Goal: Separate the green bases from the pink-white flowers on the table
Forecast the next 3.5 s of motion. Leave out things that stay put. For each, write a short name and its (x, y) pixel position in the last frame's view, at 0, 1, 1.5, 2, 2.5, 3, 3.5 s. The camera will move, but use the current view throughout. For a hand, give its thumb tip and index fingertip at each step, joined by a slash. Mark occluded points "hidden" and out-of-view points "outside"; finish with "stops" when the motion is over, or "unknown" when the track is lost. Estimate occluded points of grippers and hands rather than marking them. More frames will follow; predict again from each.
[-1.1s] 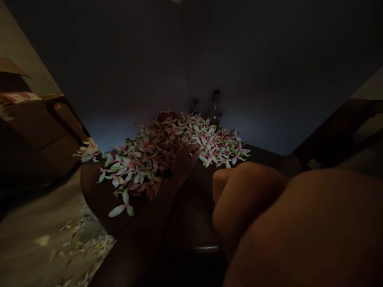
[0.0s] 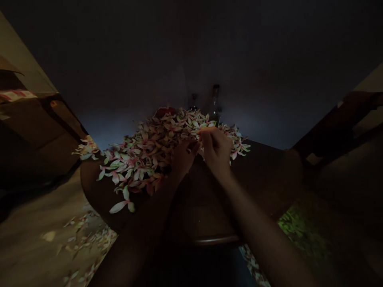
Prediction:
left hand: (199, 145)/(199, 143) (199, 147)/(201, 145) (200, 147)/(201, 146) (199, 147)/(201, 149) (199, 146)/(199, 153) (172, 137)/(174, 146) (194, 142)/(196, 143)
right hand: (204, 136)/(196, 140) (201, 143)/(201, 146) (200, 145)/(201, 147) (202, 143)/(202, 147) (203, 143)/(203, 148) (199, 153)/(199, 156) (208, 141)/(206, 145)

